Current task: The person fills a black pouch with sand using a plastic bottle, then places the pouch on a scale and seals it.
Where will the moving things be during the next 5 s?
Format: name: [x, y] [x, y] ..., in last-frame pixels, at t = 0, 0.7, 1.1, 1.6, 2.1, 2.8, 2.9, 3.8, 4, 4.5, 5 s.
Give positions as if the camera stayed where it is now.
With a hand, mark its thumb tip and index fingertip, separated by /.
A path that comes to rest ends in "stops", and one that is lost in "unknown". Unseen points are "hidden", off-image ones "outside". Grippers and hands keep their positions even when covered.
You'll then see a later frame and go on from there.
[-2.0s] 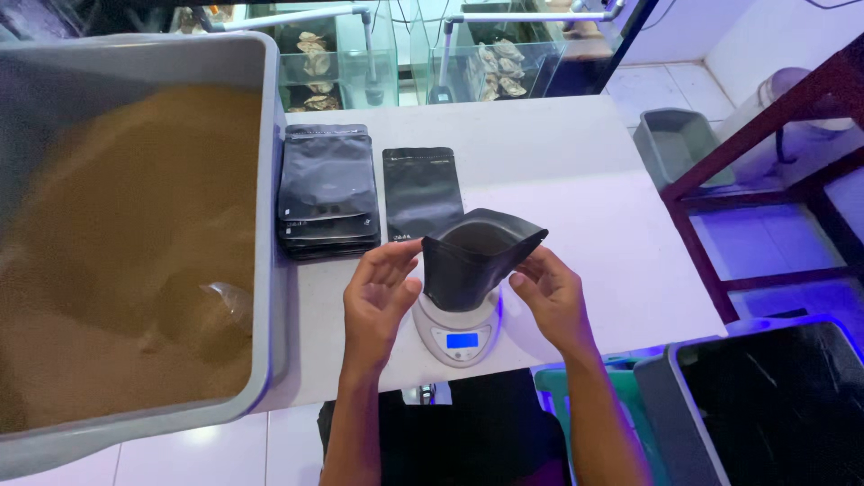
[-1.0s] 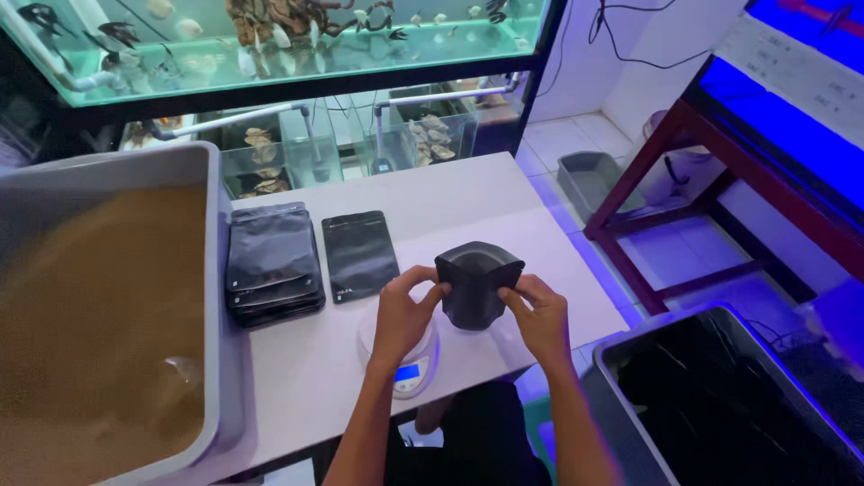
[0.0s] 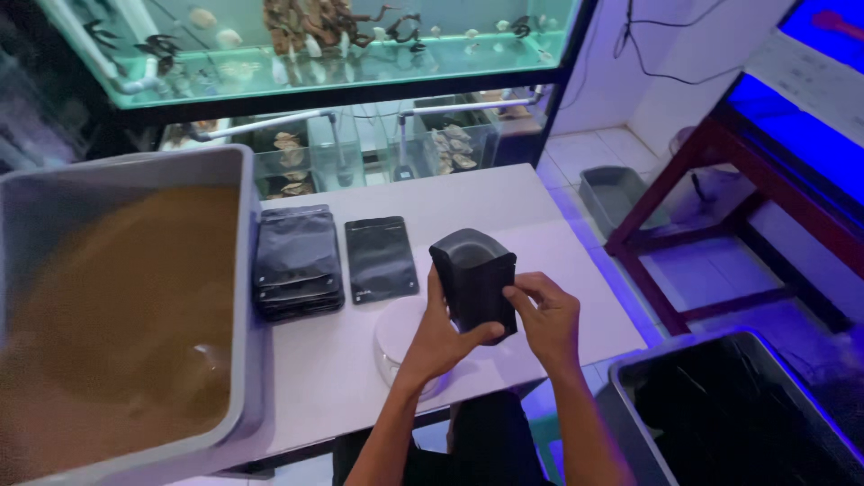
black zip pouch: [477, 286] [160, 270] [9, 337] outside [2, 360] outside outside [35, 352] [4, 355] [8, 353] [79, 348]
clear plastic bottle scoop with blue cap: [208, 359] [208, 359] [208, 359] [212, 356] [171, 340] [175, 327] [155, 315] [80, 223] [174, 323] [178, 335] [96, 239]
left hand: [508, 331]/[443, 257] [239, 283]/[93, 239] [62, 332]/outside [46, 356]/outside [61, 362]/outside [37, 357]/outside [32, 357]/outside [76, 359]/outside [47, 356]/outside [51, 357]/outside [119, 381]/[24, 312]
right hand: [506, 288]/[509, 284] [260, 272]/[246, 241] [191, 360]/[204, 351] [195, 363]/[218, 348] [187, 320]/[169, 310] [188, 345]/[180, 313] [180, 316]/[176, 294] [62, 230]/[86, 194] [161, 325]/[179, 299] [158, 319]/[182, 314] [96, 228]/[79, 214]

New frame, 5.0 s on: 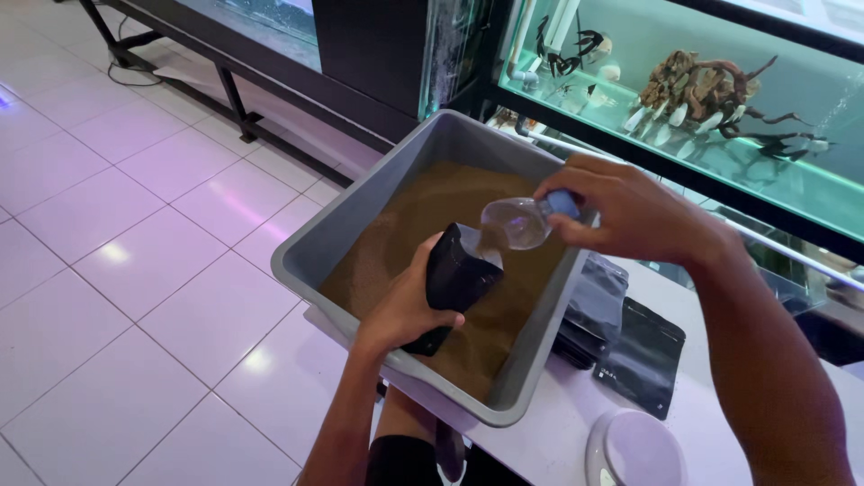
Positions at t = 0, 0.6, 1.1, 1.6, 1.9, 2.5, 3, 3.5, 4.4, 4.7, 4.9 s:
black zip pouch: [456, 281] [450, 266] [553, 256] [702, 384] [699, 428] [690, 447] [685, 447] [685, 448] outside outside outside
clear plastic bottle scoop with blue cap: [524, 220] [451, 334] stops
left hand: [462, 323]/[446, 233] [474, 287]/[418, 209] [569, 280]/[526, 209] [664, 372]/[687, 357] [667, 407]/[686, 395] [658, 439]/[658, 390] [649, 437]/[649, 393] [653, 441]/[649, 419] outside outside outside
right hand: [552, 225]/[536, 201] [475, 326]/[473, 298] [549, 298]/[559, 286] [696, 413]/[699, 416] [695, 454]/[700, 458] [703, 481]/[702, 471] [700, 482]/[701, 470] [689, 481]/[701, 471] outside outside outside

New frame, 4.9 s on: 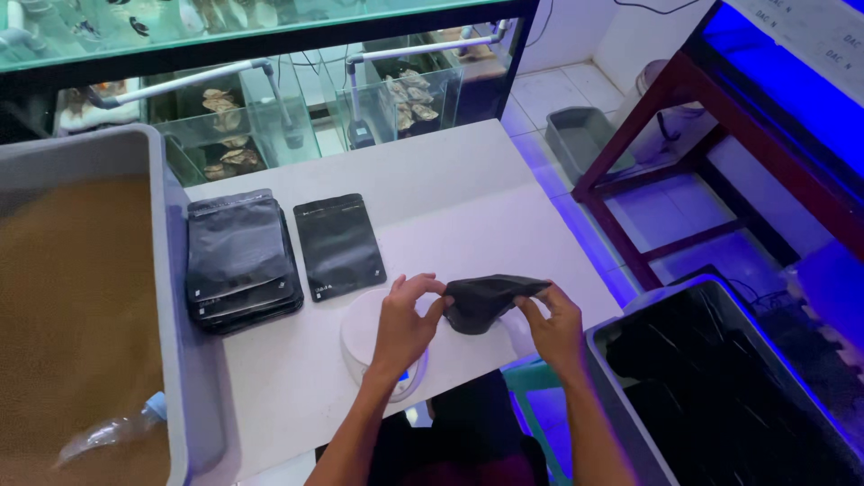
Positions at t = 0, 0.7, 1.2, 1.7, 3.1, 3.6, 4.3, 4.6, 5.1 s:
black zip pouch: [483, 301] [484, 308] [486, 311] [487, 314] [489, 319] [487, 316] [625, 321] [710, 351] [673, 359]
left hand: [450, 300]/[449, 289] [478, 312]/[486, 281] [484, 303]/[488, 295] [494, 305]/[498, 300] [488, 314]/[487, 287] [495, 305]/[491, 284] [614, 332]/[611, 267] [703, 349]/[656, 297] [651, 347]/[637, 348]
right hand: [518, 297]/[519, 294] [496, 303]/[496, 285] [499, 299]/[504, 292] [496, 302]/[500, 300] [510, 312]/[519, 287] [503, 302]/[506, 287] [672, 313]/[660, 306] [769, 345]/[762, 335] [717, 352]/[716, 340]

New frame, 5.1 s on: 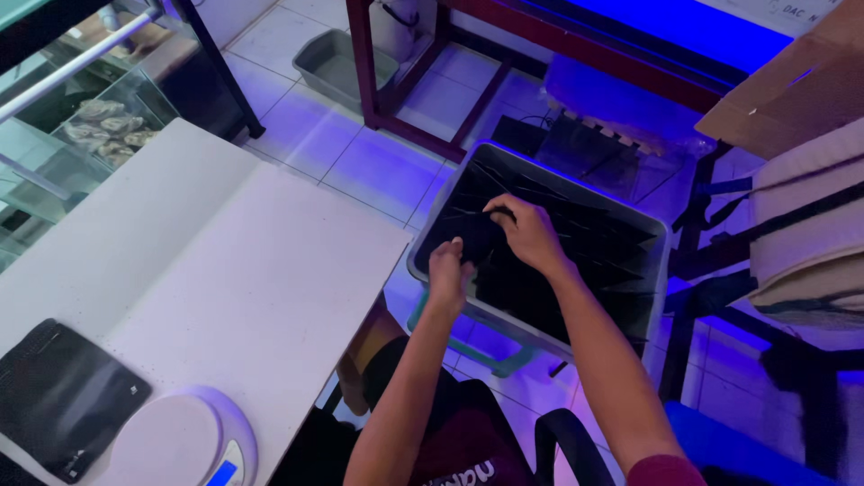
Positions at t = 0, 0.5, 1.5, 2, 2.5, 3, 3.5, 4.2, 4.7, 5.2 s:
black zip pouch: [65, 398] [65, 398] [65, 398] [65, 398] [65, 398] [65, 398] [26, 387] [58, 358] outside outside
left hand: [460, 238]/[456, 245] [450, 227]/[462, 234] [470, 213]/[444, 219] [402, 187]/[406, 171] [98, 331]/[107, 308] outside outside [11, 463]/outside outside outside
right hand: [491, 218]/[484, 209] [481, 241]/[473, 234] [479, 223]/[474, 208] [416, 210]/[414, 180] [162, 327]/[136, 305] [62, 423]/[1, 409] [75, 441]/[60, 409] [12, 362]/outside outside [47, 484]/outside

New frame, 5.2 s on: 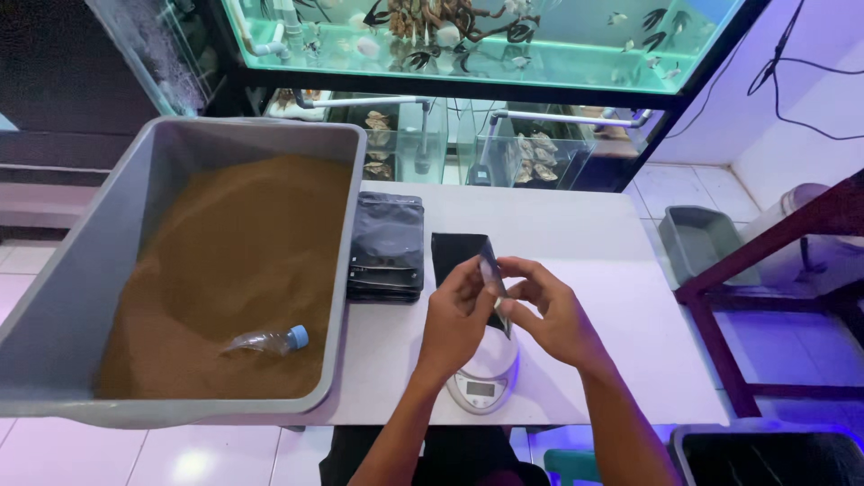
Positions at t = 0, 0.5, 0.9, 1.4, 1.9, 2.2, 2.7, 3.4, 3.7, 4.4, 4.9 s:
black zip pouch: [466, 267] [425, 247] [398, 253] [405, 255] [421, 249] [458, 254] [460, 273] [498, 286] [491, 288] [399, 262] [254, 280]
left hand: [496, 286]/[489, 256] [483, 295]/[455, 258] [452, 290]/[443, 255] [435, 292]/[417, 248] [465, 293]/[473, 248] [438, 271]/[399, 232] [411, 246]/[384, 234] [413, 265]/[419, 272] [410, 255]/[413, 252] [420, 308]/[391, 211] [271, 333]/[229, 228]
right hand: [501, 308]/[499, 261] [472, 290]/[468, 283] [461, 286]/[454, 285] [455, 273]/[462, 292] [489, 326]/[469, 273] [497, 322]/[486, 257] [507, 336]/[485, 303] [554, 331]/[536, 296] [519, 342]/[519, 310] [421, 287]/[452, 285] [290, 307]/[265, 292]

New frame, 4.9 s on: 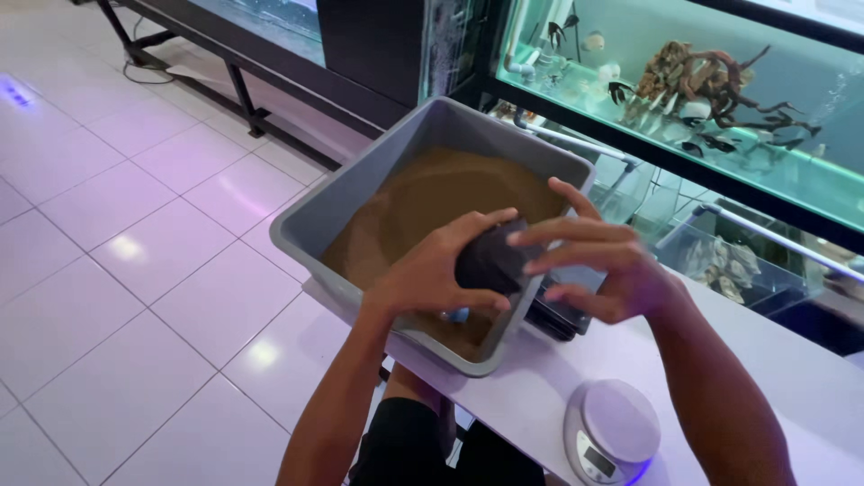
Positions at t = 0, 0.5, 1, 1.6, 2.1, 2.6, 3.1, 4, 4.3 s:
clear plastic bottle scoop with blue cap: [452, 315] [438, 304] [449, 264] [415, 279] [476, 189] [468, 192] [445, 306] [458, 211] [452, 245]
black zip pouch: [491, 259] [378, 221] [378, 223] [381, 214] [414, 240] [409, 231] [407, 227] [422, 249] [407, 235]
left hand: [507, 309]/[515, 213] [413, 221]/[362, 175] [414, 228]/[364, 184] [412, 238]/[360, 178] [436, 276]/[408, 201] [431, 264]/[395, 194] [430, 256]/[393, 191] [440, 289]/[420, 211] [432, 262]/[395, 193]
right hand: [545, 299]/[531, 277] [460, 329]/[467, 312] [457, 260]/[459, 244] [421, 268]/[437, 276] [498, 153]/[496, 177] [477, 194]/[492, 181] [433, 320]/[469, 321] [474, 222]/[477, 198] [458, 246]/[473, 236]

